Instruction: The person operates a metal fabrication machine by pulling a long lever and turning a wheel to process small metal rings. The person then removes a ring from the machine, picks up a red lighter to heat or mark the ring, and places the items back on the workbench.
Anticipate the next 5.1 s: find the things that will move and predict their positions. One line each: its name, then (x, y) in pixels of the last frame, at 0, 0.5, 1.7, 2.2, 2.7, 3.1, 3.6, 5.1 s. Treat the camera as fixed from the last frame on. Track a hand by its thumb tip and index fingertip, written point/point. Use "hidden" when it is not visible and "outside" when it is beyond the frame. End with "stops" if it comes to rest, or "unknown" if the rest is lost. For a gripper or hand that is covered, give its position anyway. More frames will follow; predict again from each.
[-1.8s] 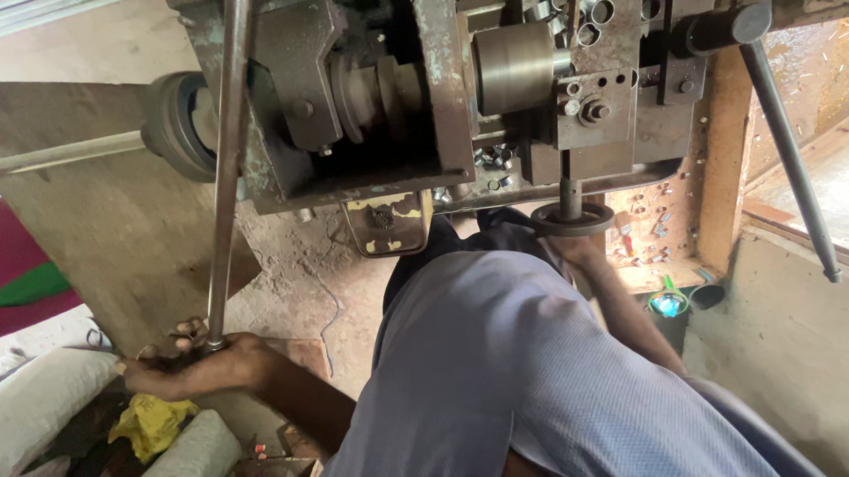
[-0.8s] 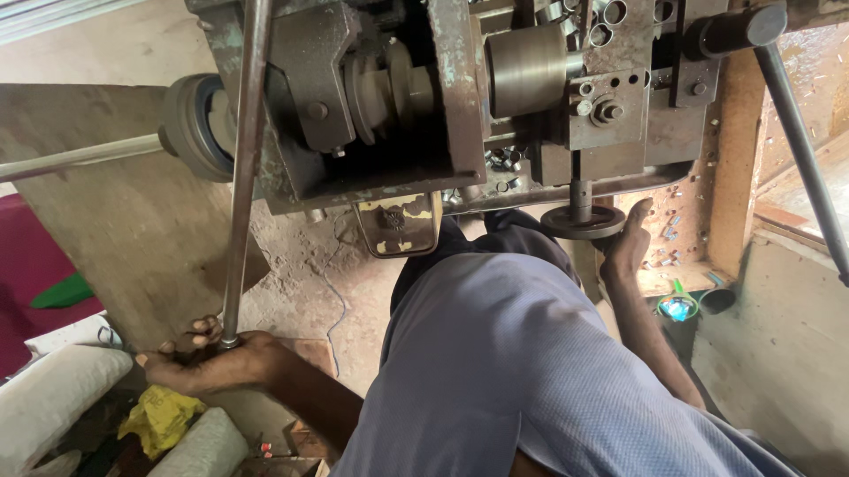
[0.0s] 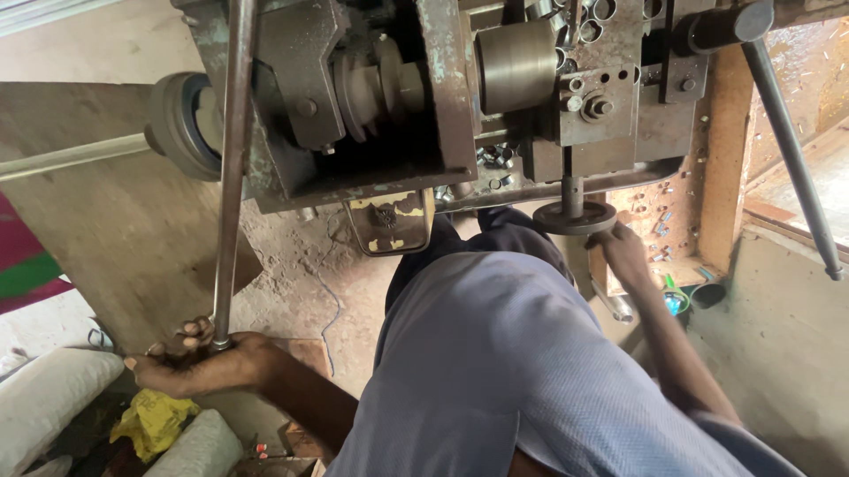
left hand: (163, 375)/(143, 348) (139, 373)/(166, 350) (137, 371)/(162, 346) (134, 369)/(164, 346) (149, 372)/(177, 350) (135, 375)/(158, 348) (139, 376)/(150, 343) (150, 364)/(174, 346)
right hand: (599, 234)/(590, 244) (547, 219)/(547, 221) (645, 201)/(594, 215) (541, 222)/(536, 231) (557, 219)/(555, 218) (597, 246)/(578, 247) (636, 205)/(596, 207) (572, 213)/(552, 212)

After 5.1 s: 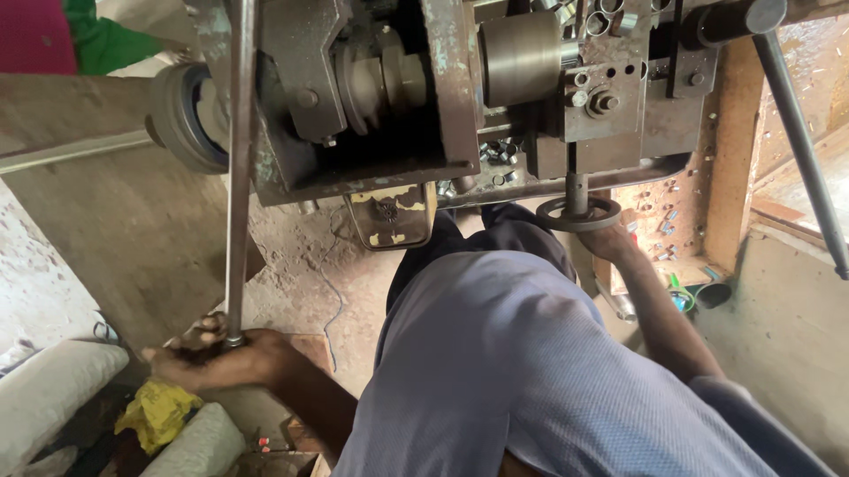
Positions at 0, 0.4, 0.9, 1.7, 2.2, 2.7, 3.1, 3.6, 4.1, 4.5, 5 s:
left hand: (149, 362)/(173, 344) (151, 377)/(148, 345) (138, 366)/(160, 345) (140, 365)/(159, 343) (143, 365)/(171, 346) (118, 369)/(160, 348) (135, 372)/(158, 343) (125, 368)/(153, 344) (140, 370)/(153, 339) (138, 367)/(154, 341) (118, 371)/(143, 340)
right hand: (570, 209)/(551, 209) (593, 223)/(582, 219) (642, 198)/(595, 205) (536, 218)/(545, 220) (537, 226)/(534, 226) (593, 234)/(578, 231) (617, 210)/(590, 207) (644, 196)/(592, 206) (529, 221)/(530, 229) (545, 242)/(554, 255) (576, 238)/(568, 236)

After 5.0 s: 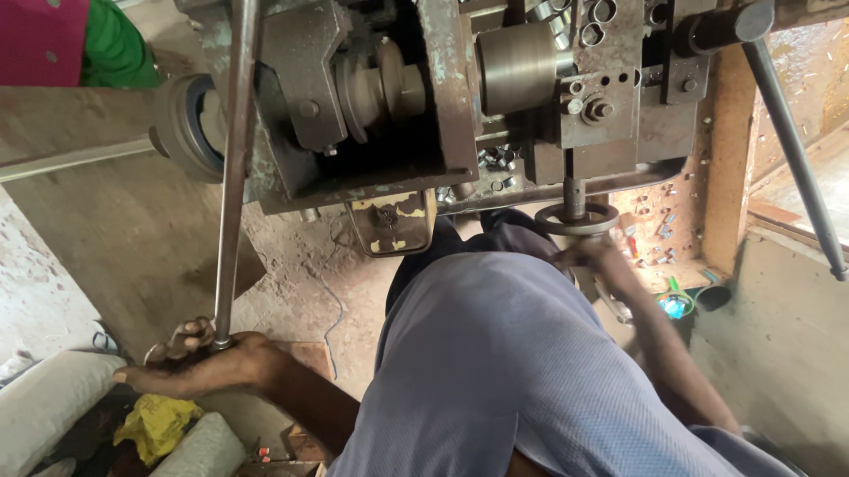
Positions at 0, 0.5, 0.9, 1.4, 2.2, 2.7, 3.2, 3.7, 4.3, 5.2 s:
left hand: (125, 374)/(150, 344) (132, 374)/(138, 346) (140, 379)/(135, 348) (177, 371)/(123, 360) (130, 385)/(160, 349) (210, 332)/(155, 365) (125, 382)/(162, 356) (129, 375)/(167, 360) (126, 377)/(171, 361) (145, 378)/(187, 353)
right hand: (579, 242)/(571, 240) (635, 210)/(596, 209) (651, 202)/(601, 212) (573, 223)/(558, 229) (547, 225)/(538, 224) (556, 224)/(540, 216) (597, 230)/(585, 230) (643, 203)/(600, 213) (649, 201)/(597, 215) (564, 223)/(555, 216)

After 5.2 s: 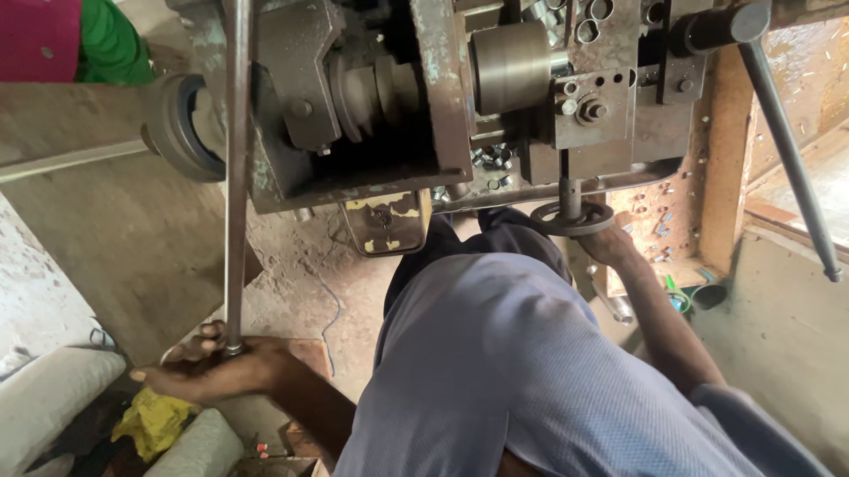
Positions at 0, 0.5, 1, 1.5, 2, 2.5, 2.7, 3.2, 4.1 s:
left hand: (137, 379)/(180, 354) (113, 380)/(144, 353) (129, 375)/(144, 346) (122, 381)/(147, 353) (153, 387)/(124, 361) (115, 386)/(157, 358) (114, 380)/(155, 357) (119, 380)/(142, 350) (126, 378)/(148, 350)
right hand: (557, 223)/(549, 217) (557, 220)/(548, 218) (646, 208)/(594, 213) (636, 198)/(584, 209) (593, 243)/(582, 247) (529, 232)/(531, 233) (592, 242)/(575, 237) (636, 201)/(589, 209) (536, 223)/(530, 228)

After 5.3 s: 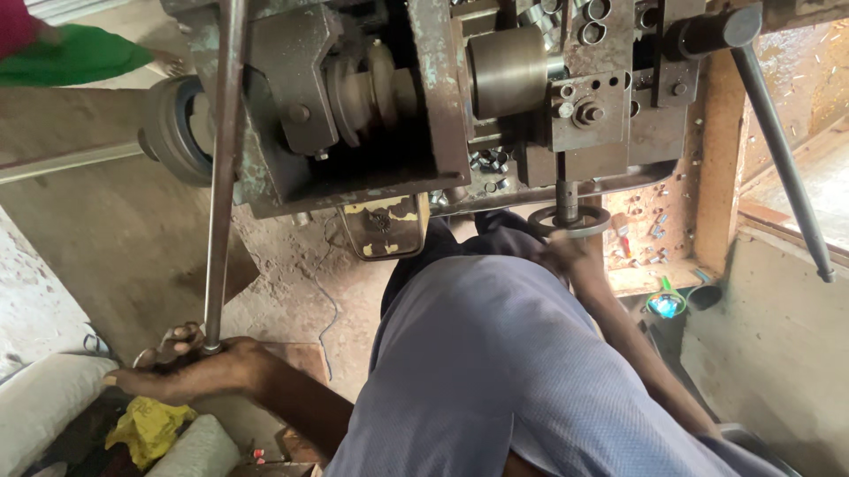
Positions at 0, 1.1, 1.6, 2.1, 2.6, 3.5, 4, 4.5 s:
left hand: (109, 383)/(144, 357) (125, 377)/(135, 346) (140, 381)/(168, 351) (116, 380)/(152, 356) (118, 378)/(146, 348) (134, 378)/(125, 349) (122, 382)/(137, 347) (113, 386)/(158, 362)
right hand: (564, 237)/(570, 224) (564, 221)/(556, 221) (558, 220)/(545, 220) (551, 227)/(554, 220) (641, 209)/(590, 215) (583, 255)/(569, 258) (535, 248)/(526, 249) (559, 237)/(554, 236)

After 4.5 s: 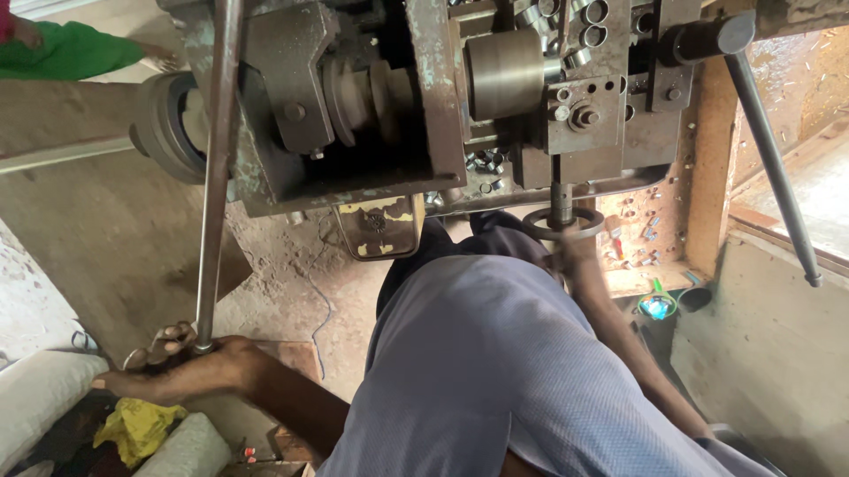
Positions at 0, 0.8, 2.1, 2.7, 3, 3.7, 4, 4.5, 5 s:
long steel lever: (216, 167) (217, 167) (214, 169) (216, 169) (213, 171) (213, 171) (208, 170) (250, 168) (276, 151)
left hand: (98, 389)/(145, 363) (103, 384)/(143, 362) (99, 386)/(140, 361) (100, 387)/(142, 361) (101, 384)/(138, 362) (108, 380)/(142, 355) (114, 382)/(153, 360) (229, 338)/(236, 329) (313, 293)/(300, 286)
right hand: (550, 237)/(546, 236) (625, 210)/(580, 231) (561, 225)/(556, 214) (632, 209)/(582, 216) (629, 206)/(577, 214) (565, 270)/(547, 257) (575, 243)/(570, 231) (585, 225)/(591, 213) (620, 19)/(620, 8)

